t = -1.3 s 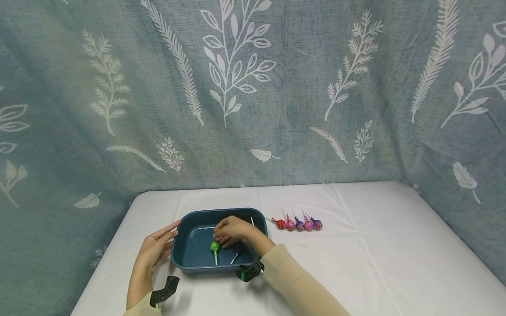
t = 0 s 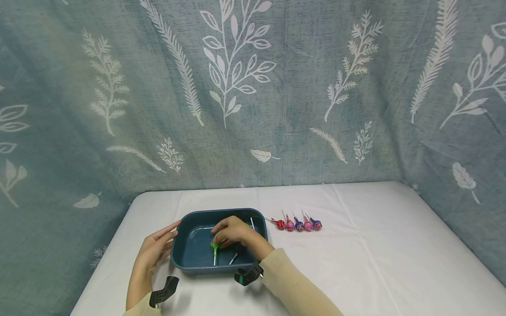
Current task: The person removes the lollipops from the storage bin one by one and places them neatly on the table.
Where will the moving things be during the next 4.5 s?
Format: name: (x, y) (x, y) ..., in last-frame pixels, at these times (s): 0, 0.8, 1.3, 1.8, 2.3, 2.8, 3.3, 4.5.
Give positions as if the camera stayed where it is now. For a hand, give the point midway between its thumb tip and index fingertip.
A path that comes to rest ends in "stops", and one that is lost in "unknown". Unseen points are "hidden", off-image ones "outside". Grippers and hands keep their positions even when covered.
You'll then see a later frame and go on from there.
green lollipop: (215, 246) (230, 227) (252, 216) (276, 211) (292, 209) (306, 207) (318, 207) (326, 218)
right hand: (220, 234) (238, 218) (261, 208) (284, 205) (299, 203) (314, 201) (326, 203) (332, 213)

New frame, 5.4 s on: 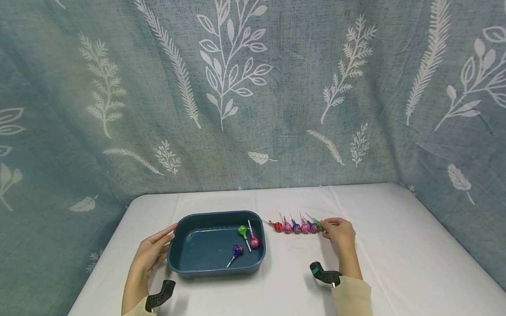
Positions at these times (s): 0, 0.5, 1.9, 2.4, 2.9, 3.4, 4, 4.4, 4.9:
right hand: (328, 220) (329, 218) (289, 208) (271, 214) (244, 223) (236, 233) (235, 241) stops

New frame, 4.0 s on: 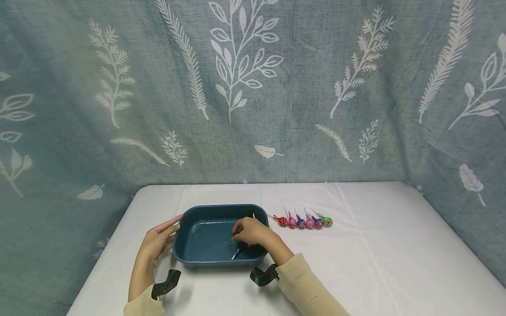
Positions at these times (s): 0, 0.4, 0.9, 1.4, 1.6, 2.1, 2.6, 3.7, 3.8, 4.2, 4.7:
purple lollipop: (241, 246) (240, 247) (237, 243) (241, 240) (244, 238) (253, 231) (265, 229) (297, 218) (299, 217) (313, 217) (327, 215)
right hand: (240, 234) (241, 236) (241, 233) (245, 230) (248, 228) (258, 221) (270, 218) (302, 209) (304, 209) (318, 211) (332, 208)

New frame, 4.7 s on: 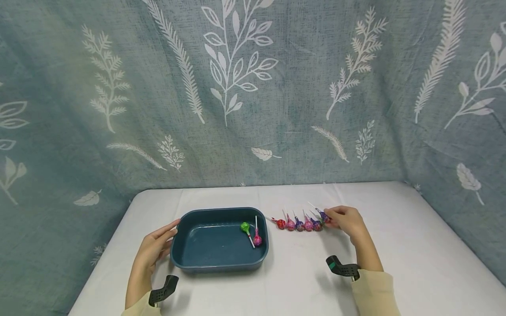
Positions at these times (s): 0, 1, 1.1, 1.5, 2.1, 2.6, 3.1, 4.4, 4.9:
right hand: (329, 210) (338, 215) (338, 214) (338, 215) (341, 215) (342, 212) (333, 205) (247, 211) (242, 218)

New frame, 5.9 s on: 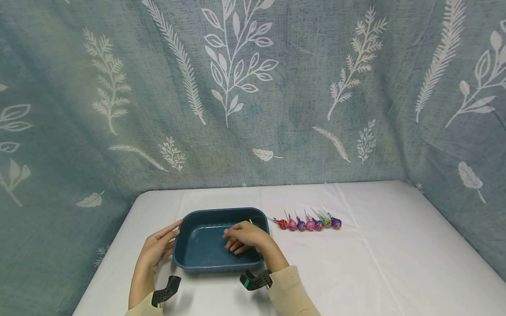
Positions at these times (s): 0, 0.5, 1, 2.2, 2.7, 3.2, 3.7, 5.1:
green lollipop: hidden (232, 238) (231, 234) (230, 236) (230, 237) (235, 238) (245, 232) (287, 218)
right hand: (232, 232) (241, 218) (240, 222) (239, 221) (235, 223) (239, 225) (250, 218) (294, 205)

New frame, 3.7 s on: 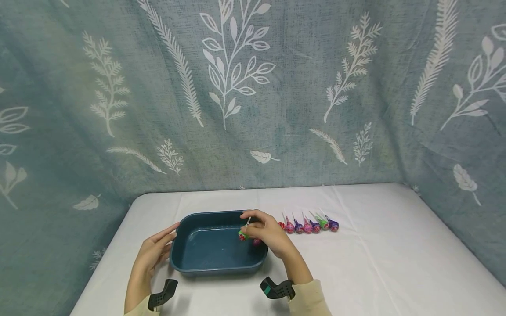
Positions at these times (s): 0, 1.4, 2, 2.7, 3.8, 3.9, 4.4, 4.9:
green lollipop: (243, 234) (285, 220) (306, 220) (329, 220) (344, 224) (344, 225) stops
right hand: (248, 220) (291, 207) (313, 207) (334, 206) (345, 213) stops

